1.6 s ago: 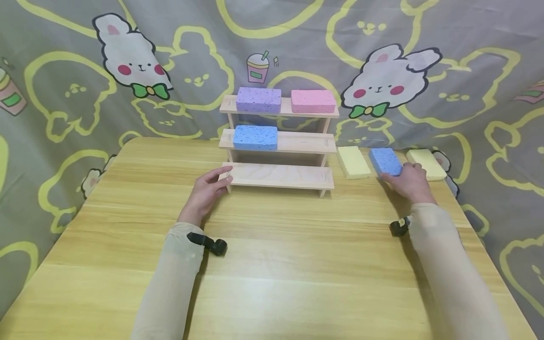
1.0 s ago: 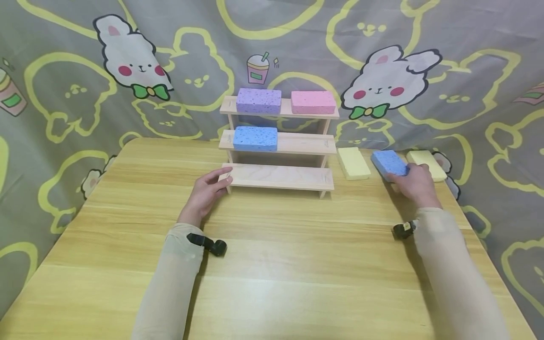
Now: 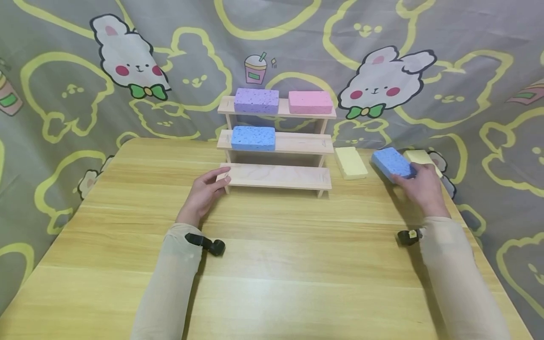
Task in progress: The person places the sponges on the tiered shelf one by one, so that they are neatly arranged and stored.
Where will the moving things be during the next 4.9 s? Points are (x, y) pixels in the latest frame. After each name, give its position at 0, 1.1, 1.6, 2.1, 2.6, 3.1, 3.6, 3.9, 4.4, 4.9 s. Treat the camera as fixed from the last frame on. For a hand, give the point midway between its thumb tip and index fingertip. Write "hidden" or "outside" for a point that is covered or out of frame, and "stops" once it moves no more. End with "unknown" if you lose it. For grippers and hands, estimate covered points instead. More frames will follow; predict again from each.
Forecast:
blue sponge: (392, 162) (395, 170) (394, 169) (386, 164) (379, 164) (373, 161) (368, 153) (361, 151) (347, 147) (334, 143)
right hand: (407, 168) (414, 175) (413, 174) (409, 171) (400, 170) (396, 165) (390, 156) (382, 153) (367, 149) (354, 143)

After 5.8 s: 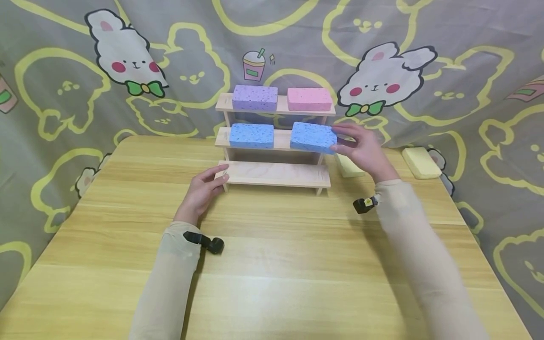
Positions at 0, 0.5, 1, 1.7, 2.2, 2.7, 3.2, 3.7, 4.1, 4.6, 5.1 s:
yellow sponge: (348, 164) (348, 164) (348, 164) (348, 164) (348, 164) (348, 164) (349, 159) (354, 159) (361, 160) (366, 166) (369, 168)
right hand: (332, 137) (326, 135) (331, 133) (365, 149) (361, 161) (357, 166) (357, 170) (367, 165) (374, 168) (382, 171) (388, 174)

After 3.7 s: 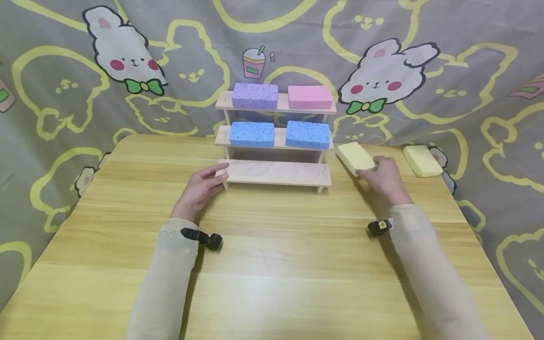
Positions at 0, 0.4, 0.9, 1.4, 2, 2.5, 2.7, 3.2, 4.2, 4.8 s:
yellow sponge: (356, 159) (362, 160) (367, 165) (370, 166) (366, 171) (357, 176) (353, 176) (342, 178) (318, 174) (307, 173)
right hand: (368, 164) (375, 167) (383, 170) (389, 173) (385, 178) (380, 179) (375, 179) (364, 180) (339, 176) (328, 174)

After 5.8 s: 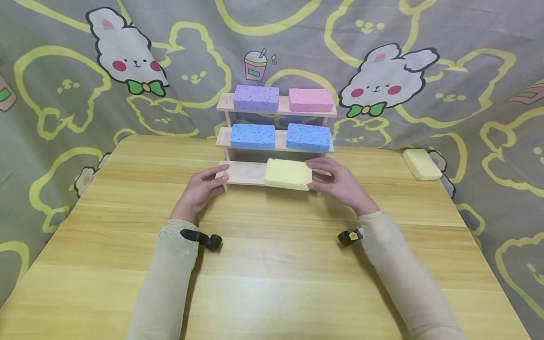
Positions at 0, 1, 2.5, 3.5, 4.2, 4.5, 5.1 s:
yellow sponge: (288, 174) (265, 173) (255, 170) stops
right hand: (308, 175) (284, 172) (297, 173) (344, 177) (391, 179) (406, 179) (427, 171)

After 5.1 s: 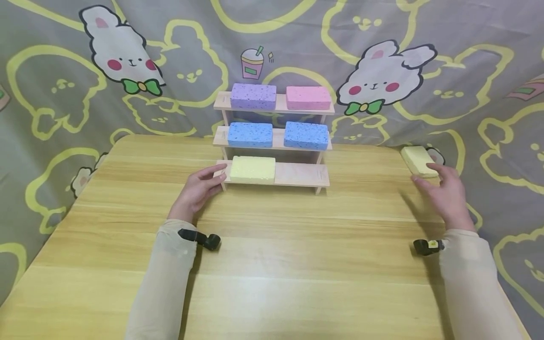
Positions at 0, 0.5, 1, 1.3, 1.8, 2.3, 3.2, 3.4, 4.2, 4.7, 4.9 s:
yellow sponge: (419, 161) (421, 161) (420, 160) (418, 160) (419, 161) (414, 163) (403, 162) (400, 160) (391, 168) (383, 169) (380, 169)
right hand: (426, 168) (432, 164) (433, 165) (428, 160) (432, 166) (430, 164) (422, 169) (420, 169) (413, 173) (404, 170) (400, 171)

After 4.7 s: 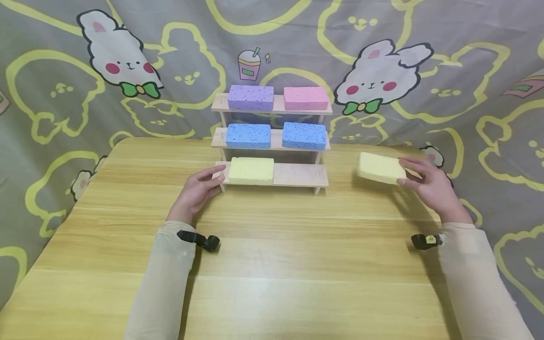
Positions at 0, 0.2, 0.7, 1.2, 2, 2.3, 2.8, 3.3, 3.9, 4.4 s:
yellow sponge: (381, 168) (378, 169) (369, 172) (363, 173) (350, 179) (344, 180) (331, 179) (317, 176) (306, 173) (303, 172)
right hand: (402, 169) (399, 170) (391, 173) (385, 175) (372, 179) (366, 181) (352, 180) (336, 177) (325, 173) (323, 172)

